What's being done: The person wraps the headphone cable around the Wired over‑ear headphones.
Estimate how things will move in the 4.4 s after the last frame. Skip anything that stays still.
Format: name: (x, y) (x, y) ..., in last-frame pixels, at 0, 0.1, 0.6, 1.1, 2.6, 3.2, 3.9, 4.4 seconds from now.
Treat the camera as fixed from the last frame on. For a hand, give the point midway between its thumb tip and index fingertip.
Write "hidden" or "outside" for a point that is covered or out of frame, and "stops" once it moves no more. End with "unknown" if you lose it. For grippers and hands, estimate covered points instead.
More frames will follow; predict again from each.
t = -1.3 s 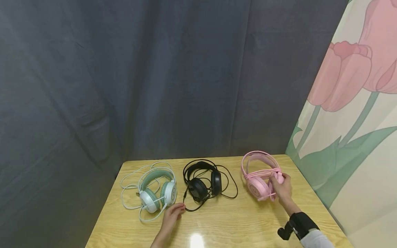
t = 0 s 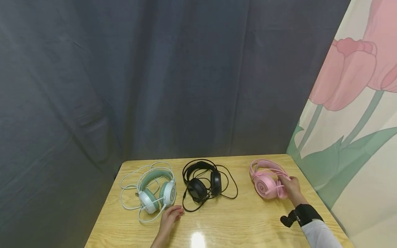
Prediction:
black over-ear headphones with cable: (203, 181) (203, 181) (203, 181) (203, 181) (204, 179) (200, 195) (201, 199) (200, 200)
left hand: (185, 208) (186, 208) (185, 207) (185, 207) (185, 196) (177, 184) (185, 186) (185, 191)

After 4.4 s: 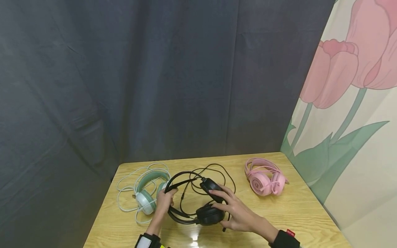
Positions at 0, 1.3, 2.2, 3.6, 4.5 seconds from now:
black over-ear headphones with cable: (197, 198) (193, 195) (187, 194) (202, 209) (195, 205)
left hand: (181, 191) (173, 187) (169, 189) (184, 195) (174, 193)
right hand: (220, 216) (219, 222) (223, 209) (215, 184) (241, 175)

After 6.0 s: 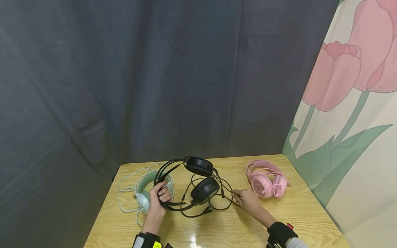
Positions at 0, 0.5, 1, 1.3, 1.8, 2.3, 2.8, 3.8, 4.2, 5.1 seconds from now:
black over-ear headphones with cable: (189, 183) (191, 178) (186, 181) (186, 185) (193, 193) (196, 195) (200, 202) (201, 211) (201, 208) (192, 197)
left hand: (169, 184) (171, 182) (165, 187) (167, 187) (175, 189) (179, 190) (183, 194) (184, 197) (178, 198) (169, 193)
right hand: (235, 193) (217, 217) (215, 219) (216, 216) (223, 201) (222, 192) (220, 184) (220, 182) (225, 177) (236, 184)

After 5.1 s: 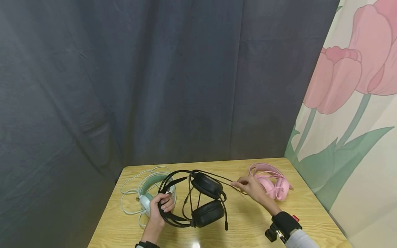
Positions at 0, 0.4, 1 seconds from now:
black over-ear headphones with cable: (194, 198) (193, 193) (189, 185)
right hand: (238, 186) (236, 185) (233, 193)

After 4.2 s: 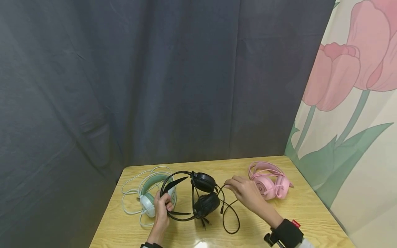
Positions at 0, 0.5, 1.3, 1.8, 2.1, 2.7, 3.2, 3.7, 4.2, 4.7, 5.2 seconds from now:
black over-ear headphones with cable: (192, 196) (199, 203) (206, 212) (203, 211) (201, 206) (194, 195) (190, 188) (184, 181) (180, 177) (180, 180) (177, 184)
left hand: (174, 196) (181, 197) (189, 199) (180, 201) (176, 201) (172, 196) (168, 192) (165, 191) (162, 194) stops
right hand: (230, 187) (227, 187) (223, 185) (228, 184) (232, 181) (236, 183) (234, 187) (228, 196) (225, 208) (218, 213) (217, 202)

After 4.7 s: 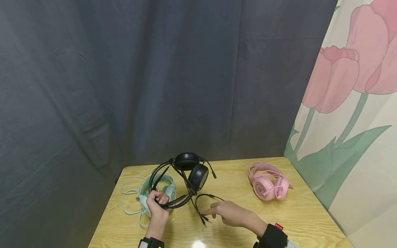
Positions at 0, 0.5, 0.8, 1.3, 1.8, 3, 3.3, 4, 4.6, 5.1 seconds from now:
black over-ear headphones with cable: (181, 180) (178, 184) (177, 186) (188, 195) (198, 203) (206, 215) (206, 215) (199, 200) (194, 188) (191, 181)
left hand: (162, 197) (161, 196) (161, 197) (169, 198) (179, 200) (189, 203) (187, 204) (176, 196) (171, 191) (169, 188)
right hand: (219, 213) (218, 202) (222, 199) (225, 189) (227, 190) (222, 187) (226, 185) (235, 181) (233, 184) (224, 198)

